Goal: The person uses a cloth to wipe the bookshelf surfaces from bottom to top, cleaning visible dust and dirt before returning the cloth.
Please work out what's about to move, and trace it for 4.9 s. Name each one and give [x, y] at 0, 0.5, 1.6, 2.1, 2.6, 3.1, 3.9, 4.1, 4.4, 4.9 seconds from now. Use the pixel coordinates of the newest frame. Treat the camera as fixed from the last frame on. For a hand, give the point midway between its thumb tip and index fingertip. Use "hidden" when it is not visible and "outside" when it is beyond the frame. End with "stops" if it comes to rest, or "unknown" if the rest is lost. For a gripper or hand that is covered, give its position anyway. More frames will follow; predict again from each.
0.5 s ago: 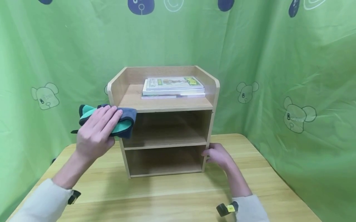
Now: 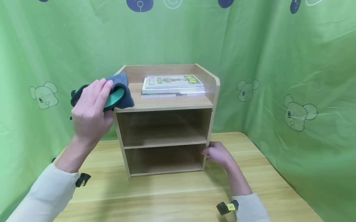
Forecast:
gray and green cloth: [105, 93] [112, 116] [123, 162] [130, 176] [129, 177] [120, 156] [115, 112] [117, 112] [118, 112] [121, 113]
left hand: [117, 93] [126, 116] [138, 162] [143, 175] [141, 174] [135, 155] [132, 110] [136, 113] [135, 113] [141, 114]

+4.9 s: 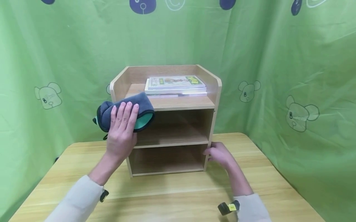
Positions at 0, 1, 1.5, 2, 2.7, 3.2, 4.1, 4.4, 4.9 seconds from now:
gray and green cloth: [125, 113] [200, 113] [199, 113] [154, 123] [195, 117] [194, 113] [139, 117] [128, 119] [124, 130]
left hand: [144, 114] [216, 114] [219, 116] [174, 119] [217, 117] [216, 115] [162, 119] [150, 120] [141, 133]

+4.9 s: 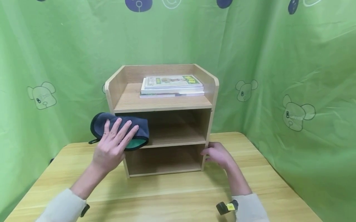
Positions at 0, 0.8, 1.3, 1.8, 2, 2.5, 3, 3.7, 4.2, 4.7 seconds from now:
gray and green cloth: [120, 131] [124, 151] [122, 153] [125, 153] [127, 153] [136, 152] [161, 149] [187, 142] [179, 142] [151, 145]
left hand: [137, 133] [138, 155] [135, 155] [141, 157] [145, 156] [155, 155] [181, 152] [210, 148] [201, 148] [176, 153]

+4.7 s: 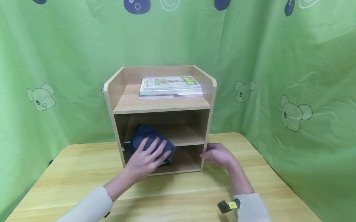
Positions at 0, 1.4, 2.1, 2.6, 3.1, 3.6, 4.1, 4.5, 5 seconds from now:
gray and green cloth: [150, 146] [143, 149] [188, 145] [181, 145] [145, 147] [126, 151] [136, 161] [136, 180] [128, 183]
left hand: [175, 154] [166, 155] [211, 151] [201, 151] [166, 151] [146, 153] [157, 162] [154, 176] [146, 180]

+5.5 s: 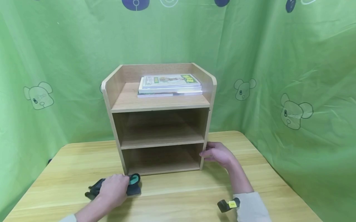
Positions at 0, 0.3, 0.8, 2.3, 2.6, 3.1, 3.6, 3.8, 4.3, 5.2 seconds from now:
gray and green cloth: [116, 186] [121, 185] [128, 182] [160, 180] [182, 178] [192, 176] [175, 177] [162, 178] [128, 181] [151, 179]
left hand: [135, 187] [139, 182] [145, 175] [177, 177] [198, 173] [205, 174] [189, 175] [176, 175] [145, 177] [167, 176]

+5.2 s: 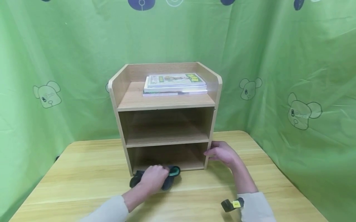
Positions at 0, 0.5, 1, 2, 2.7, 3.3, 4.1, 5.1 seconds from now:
gray and green cloth: [156, 178] [188, 176] [191, 176] [178, 179] stops
left hand: [172, 175] [203, 173] [204, 174] [195, 178] [178, 140] [127, 116] [139, 135] [139, 142]

